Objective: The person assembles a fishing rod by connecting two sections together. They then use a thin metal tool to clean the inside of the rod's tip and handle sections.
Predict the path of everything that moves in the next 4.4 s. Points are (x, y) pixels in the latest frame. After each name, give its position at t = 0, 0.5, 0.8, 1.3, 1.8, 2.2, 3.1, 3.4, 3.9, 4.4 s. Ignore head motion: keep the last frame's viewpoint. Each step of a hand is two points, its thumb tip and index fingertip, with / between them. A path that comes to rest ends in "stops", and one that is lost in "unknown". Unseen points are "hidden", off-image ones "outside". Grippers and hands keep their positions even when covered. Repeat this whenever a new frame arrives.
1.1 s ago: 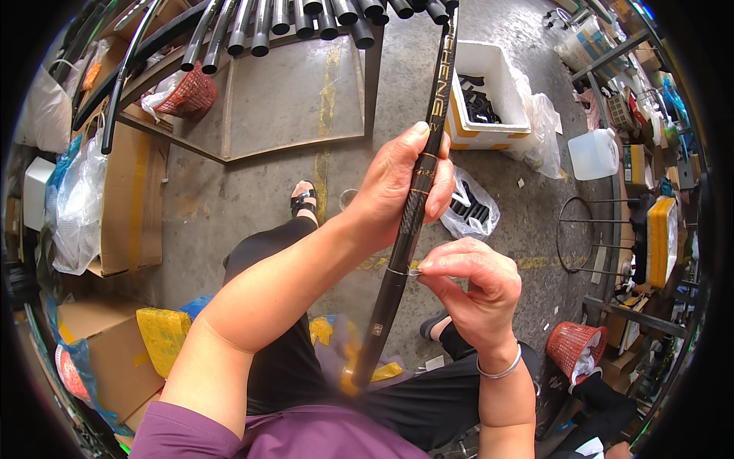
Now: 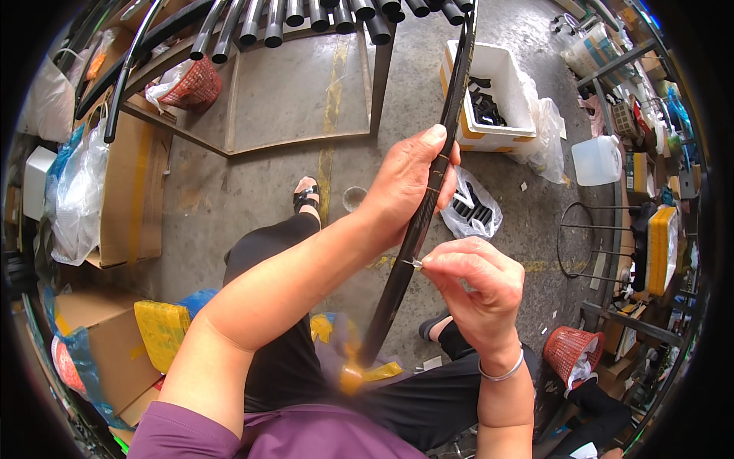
black fishing rod with gold lettering: (439, 168) (438, 167) (437, 163) (430, 161) (432, 163) (433, 161) (436, 160) (440, 162) (448, 169) (500, 143)
small thin metal blade: (415, 264) (416, 261) (412, 258) (412, 254) (412, 253) (412, 251) (408, 249) (412, 251) (544, 234) (503, 362)
left hand: (441, 129)/(460, 162) (444, 128)/(453, 156) (444, 125)/(457, 159) (436, 120)/(448, 151) (442, 119)/(452, 151) (438, 123)/(450, 157) (456, 133)/(450, 145) (465, 140)/(454, 147) (476, 141)/(460, 141) (488, 204)/(486, 194)
right hand: (430, 268)/(435, 263) (433, 265)/(435, 262) (431, 265)/(431, 258) (430, 260)/(427, 252) (432, 260)/(429, 251) (431, 260)/(429, 251) (430, 259)/(426, 251) (433, 262)/(430, 253) (552, 238)/(560, 223) (509, 366)/(511, 363)

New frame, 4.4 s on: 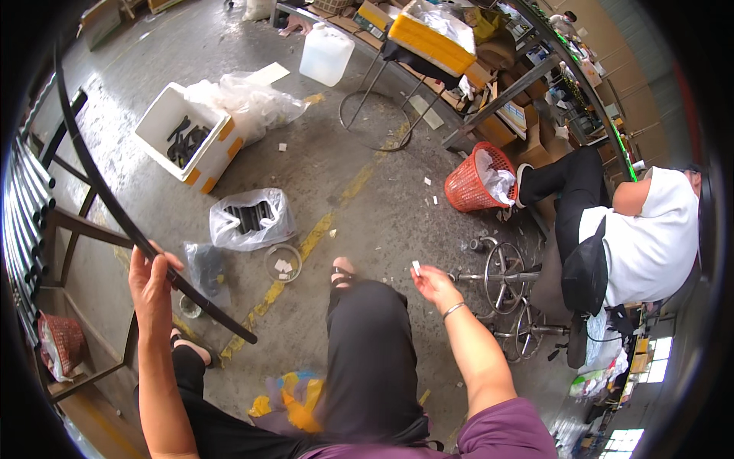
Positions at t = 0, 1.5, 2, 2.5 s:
black fishing rod with gold lettering: (120, 218) (359, 441) (334, 384) (326, 355)
left hand: (160, 253)/(160, 245) outside outside (388, 457)/(392, 440)

